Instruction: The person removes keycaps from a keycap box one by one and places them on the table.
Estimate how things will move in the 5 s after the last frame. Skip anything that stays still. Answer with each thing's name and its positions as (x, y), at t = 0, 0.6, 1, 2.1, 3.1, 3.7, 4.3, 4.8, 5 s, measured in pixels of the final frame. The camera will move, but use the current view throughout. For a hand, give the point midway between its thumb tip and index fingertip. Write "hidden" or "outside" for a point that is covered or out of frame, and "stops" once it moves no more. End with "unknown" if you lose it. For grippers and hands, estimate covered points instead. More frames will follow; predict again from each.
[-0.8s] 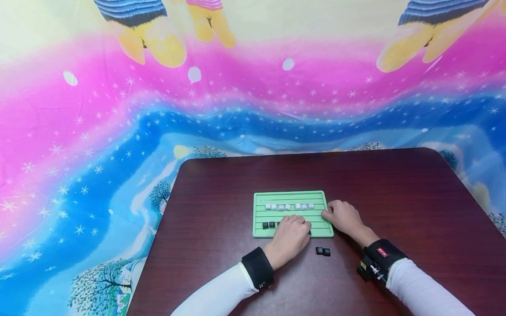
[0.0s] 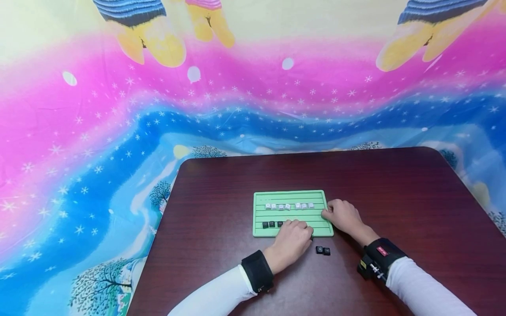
black keycap: (311, 239) (314, 243) (314, 247) stops
left hand: (313, 239) (315, 243) (316, 247) (315, 250) (316, 250) (316, 248) (315, 243) (312, 238) (311, 237)

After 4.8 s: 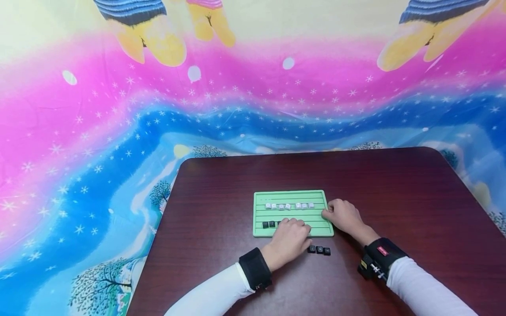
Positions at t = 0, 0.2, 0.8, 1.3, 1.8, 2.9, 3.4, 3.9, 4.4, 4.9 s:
left hand: (312, 238) (311, 237) (309, 234) (307, 230) (306, 227) (301, 225) stops

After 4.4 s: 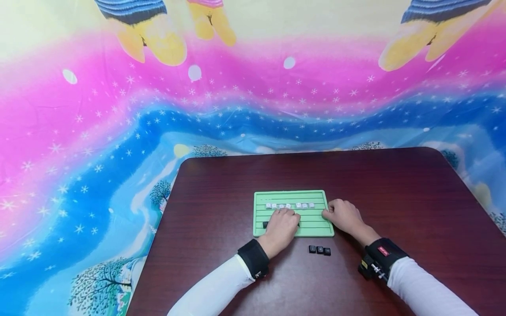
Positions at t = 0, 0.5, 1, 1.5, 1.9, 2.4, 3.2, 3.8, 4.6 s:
black keycap: (299, 225) (299, 224) (300, 224) (300, 224) (299, 225) (300, 227) (302, 228) (303, 231) (303, 234)
left hand: (298, 225) (299, 224) (299, 223) (299, 223) (300, 224) (300, 226) (303, 229) (304, 230) (306, 233)

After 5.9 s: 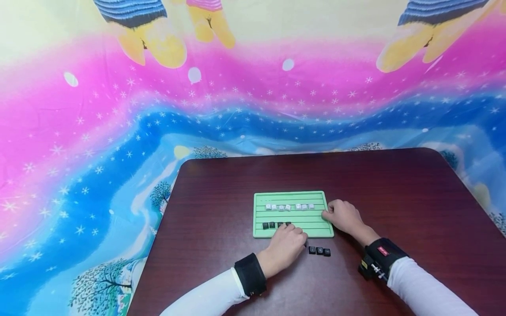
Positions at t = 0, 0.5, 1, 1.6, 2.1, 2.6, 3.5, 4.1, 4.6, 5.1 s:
left hand: (307, 244) (307, 247) (307, 248) (307, 248) (307, 249) (308, 250) (310, 245) (306, 239) (303, 236) (300, 231)

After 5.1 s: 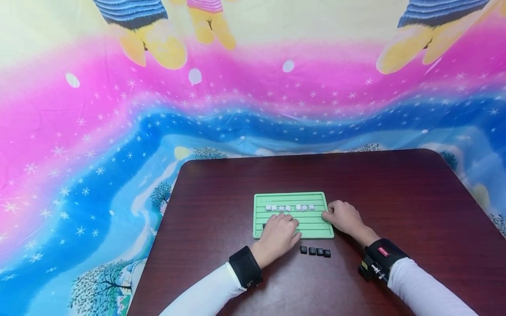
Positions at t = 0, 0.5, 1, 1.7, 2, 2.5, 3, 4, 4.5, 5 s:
black keycap: hidden hidden hidden (291, 226) (291, 226) (290, 227) (291, 228) (295, 228) (297, 230) (299, 235)
left hand: (300, 232) (299, 229) (297, 227) (294, 226) (294, 227) (292, 227) (291, 227) (294, 227) (298, 230) (299, 233)

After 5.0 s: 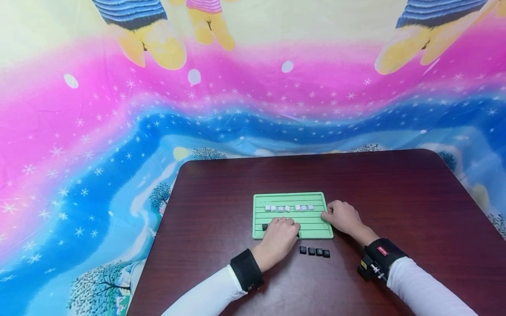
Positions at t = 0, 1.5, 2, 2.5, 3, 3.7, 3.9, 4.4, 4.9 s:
black keycap: (298, 235) (299, 248) (298, 249) stops
left hand: (299, 234) (300, 247) (298, 249) (298, 250) (301, 250) (299, 242) (297, 240) (294, 235) (292, 231)

